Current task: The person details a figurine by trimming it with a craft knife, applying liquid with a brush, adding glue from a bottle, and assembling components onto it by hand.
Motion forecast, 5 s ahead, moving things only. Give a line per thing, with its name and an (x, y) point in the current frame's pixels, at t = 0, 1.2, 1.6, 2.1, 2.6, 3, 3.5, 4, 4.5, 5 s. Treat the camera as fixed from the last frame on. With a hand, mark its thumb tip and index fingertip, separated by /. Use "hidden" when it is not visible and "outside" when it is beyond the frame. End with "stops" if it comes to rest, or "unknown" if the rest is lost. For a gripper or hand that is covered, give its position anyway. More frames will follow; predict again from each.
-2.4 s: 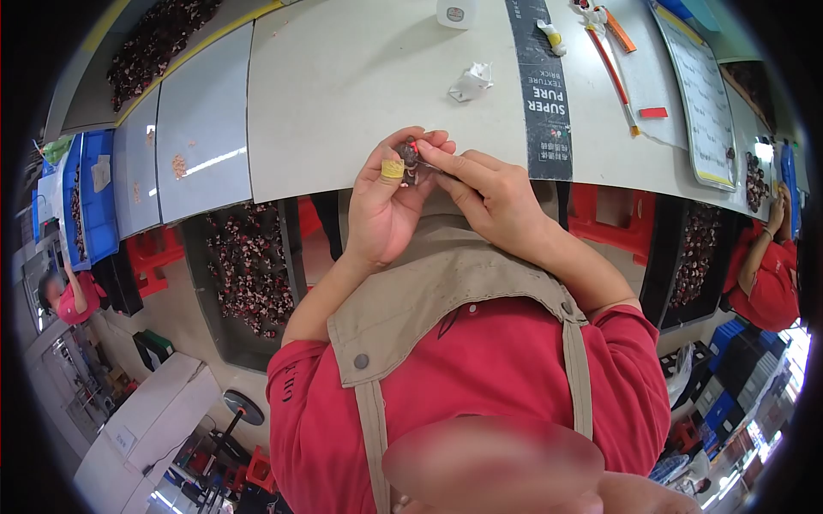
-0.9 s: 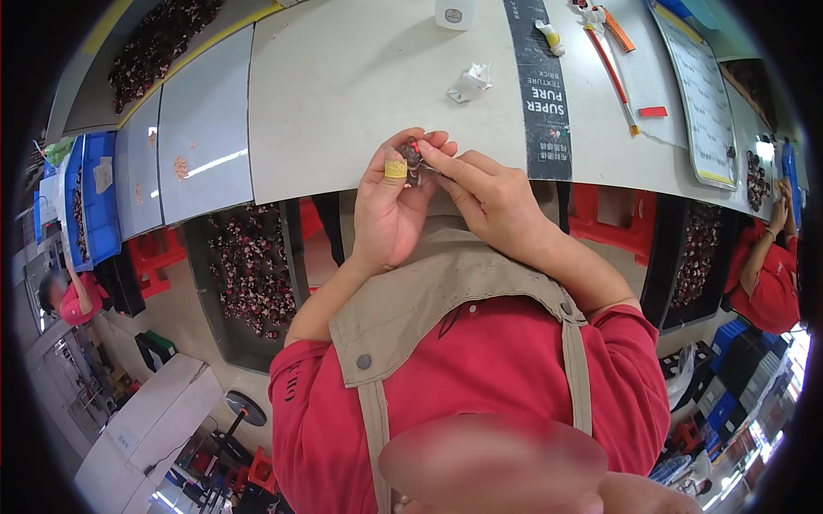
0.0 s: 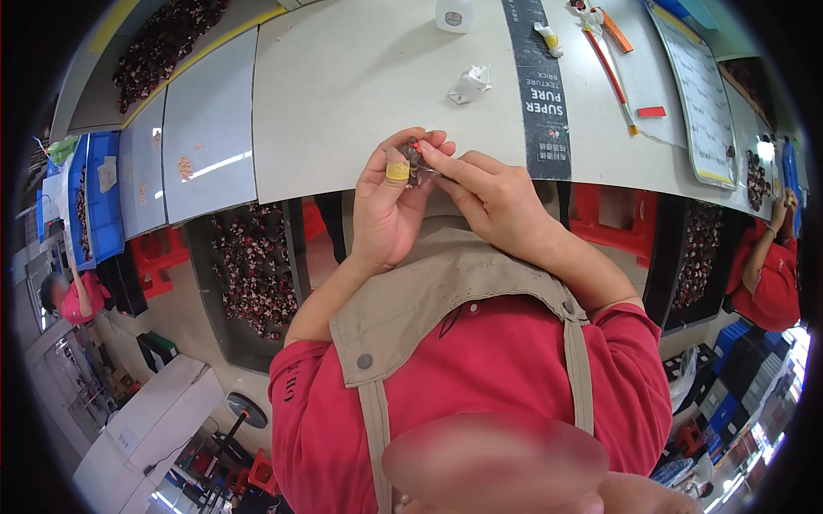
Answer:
black craft knife: (450, 179) (460, 178) (462, 180) (463, 180) (471, 175) (461, 175) (467, 175) stops

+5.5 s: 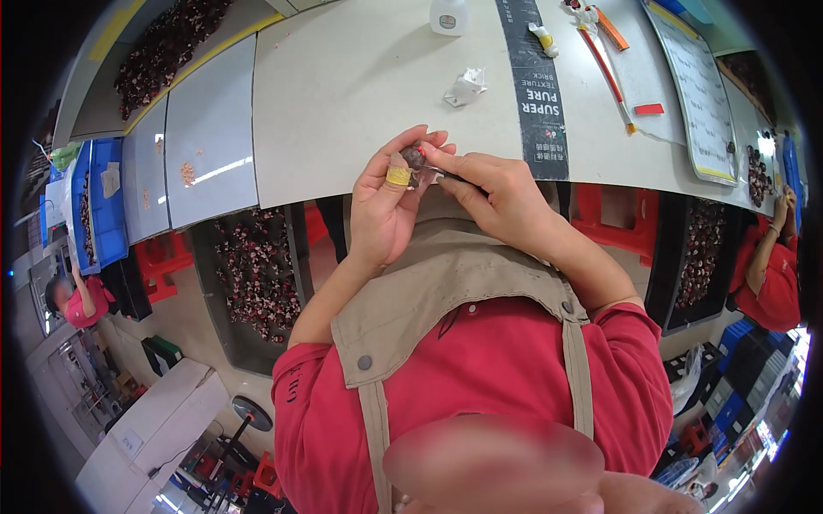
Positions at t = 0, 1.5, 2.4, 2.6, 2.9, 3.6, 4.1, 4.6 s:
small brown figurine with red bow: (414, 163) (409, 154) (420, 143) (418, 138) (422, 139) (440, 148) stops
black craft knife: (463, 181) (461, 166) (544, 126) stops
red-handled paintbrush: (608, 76) (608, 76) (608, 66) (611, 72) (600, 72) (497, 79) (505, 98) (535, 103)
left hand: (402, 160)/(422, 129) (390, 145)/(416, 120) (439, 157)/(430, 111) (435, 153)/(430, 107) (439, 156)/(434, 109) (447, 159)/(459, 130) (445, 159)/(457, 131) (437, 161)/(450, 121)
right hand: (450, 181)/(426, 148) (459, 174)/(440, 143) (612, 72)/(617, 59) (613, 76)/(621, 71) (604, 77)/(613, 78) (478, 99)/(473, 97) (484, 116)/(478, 112) (502, 112)/(498, 106)

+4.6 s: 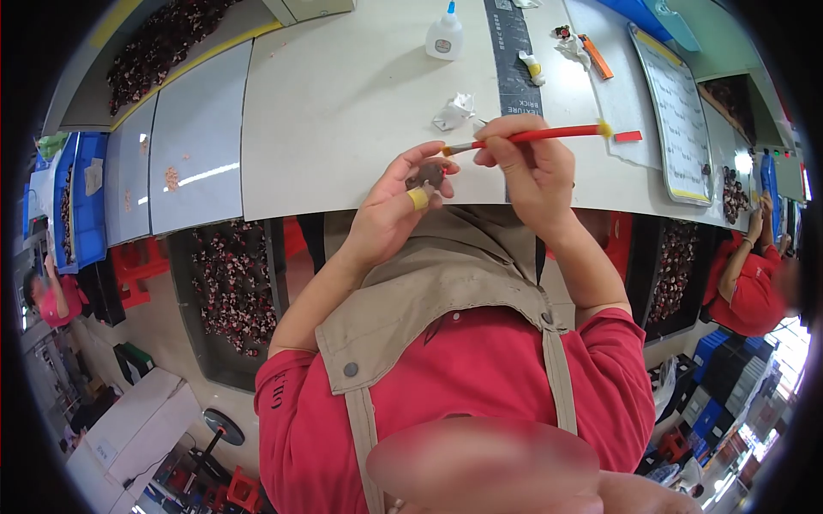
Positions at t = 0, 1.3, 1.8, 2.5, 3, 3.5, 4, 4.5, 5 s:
small brown figurine with red bow: (430, 173) (425, 170) (424, 169) (422, 165) (418, 160) (421, 161) (420, 163) (450, 223) (446, 251)
red-handled paintbrush: (527, 136) (523, 212) (511, 221) (513, 201) (538, 165) (604, 110) (584, 103) stops
small flat red block: (628, 136) (628, 136) (628, 136) (628, 136) (628, 136) (628, 136) (628, 136) (571, 183) (482, 251)
left hand: (426, 184)/(440, 145) (447, 199)/(430, 141) (446, 195)/(431, 144) (441, 189)/(432, 140) (436, 183)/(425, 133) (438, 183)/(428, 131) (438, 183)/(425, 131) (457, 250)/(465, 192) (450, 277)/(454, 227)
right hand: (492, 141)/(489, 135) (489, 203)/(497, 194) (474, 209)/(484, 201) (486, 193)/(495, 186) (513, 160)/(519, 150) (596, 101)/(594, 99) (644, 106)/(639, 97) (590, 153)/(589, 145) (475, 254)/(475, 242)

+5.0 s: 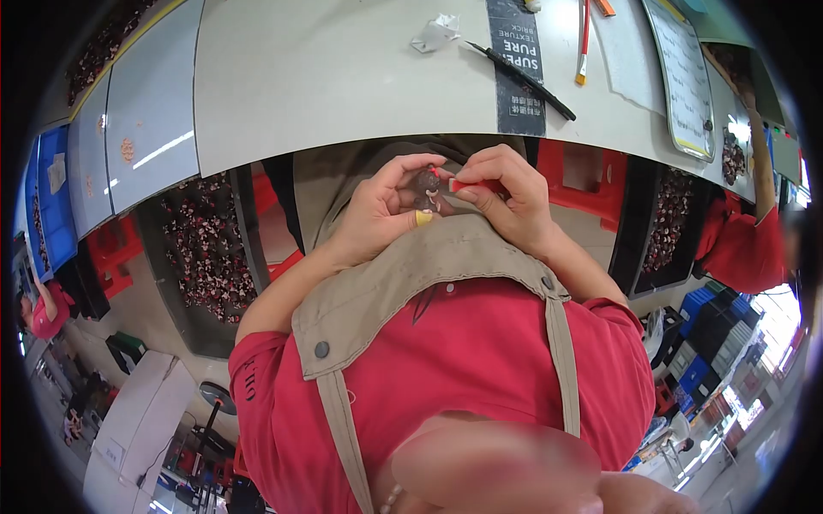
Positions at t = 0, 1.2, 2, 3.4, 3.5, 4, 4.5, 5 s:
small brown figurine with red bow: (431, 188) (436, 203) (434, 208) (437, 210) stops
small flat red block: (473, 186) (473, 208) (489, 211) hidden hidden (473, 197) (471, 204) (483, 208)
left hand: (436, 217)/(440, 160) (426, 226)/(442, 180) (429, 229)/(442, 184) (437, 228)/(455, 183) stops
right hand: (465, 190)/(466, 176) (447, 208)/(454, 200) (458, 211)/(472, 205) (449, 215)/(453, 207) (449, 211)/(453, 203) (460, 207)/(465, 187) (448, 212)/(453, 205) (459, 209)/(461, 202)

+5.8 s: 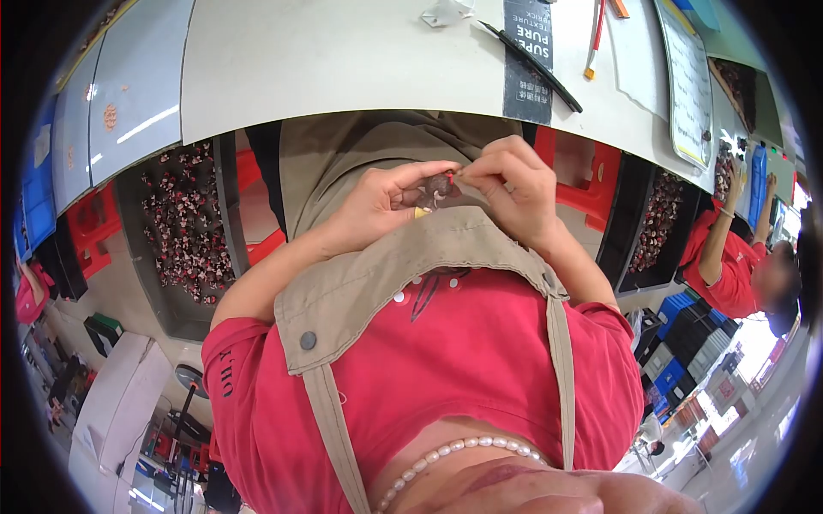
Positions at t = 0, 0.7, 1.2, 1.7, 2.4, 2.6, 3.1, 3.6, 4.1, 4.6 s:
small brown figurine with red bow: (438, 188) (434, 168) (427, 158) (424, 162) (418, 172) (418, 174) (415, 181) (416, 184) (414, 183) (409, 181)
small flat red block: (495, 181) (493, 172) (492, 165) (491, 158) (490, 157) (485, 161) (469, 167) (468, 169) (465, 168) hidden
left hand: (433, 209)/(455, 163) (418, 168)/(452, 154) (406, 147)/(450, 148) (398, 137)/(448, 152) (397, 136)/(435, 158) (401, 138)/(427, 159) (409, 149)/(419, 167) (413, 152)/(422, 167) (411, 150)/(418, 167) (397, 143)/(413, 162)
right hand: (473, 176)/(475, 171) (465, 177)/(468, 172) (452, 187)/(451, 180) (463, 166)/(465, 157) (462, 165)/(464, 156) (453, 171)/(457, 160) (442, 179)/(445, 171) (443, 183)/(441, 177) (443, 178)/(447, 173) (582, 87)/(590, 84)

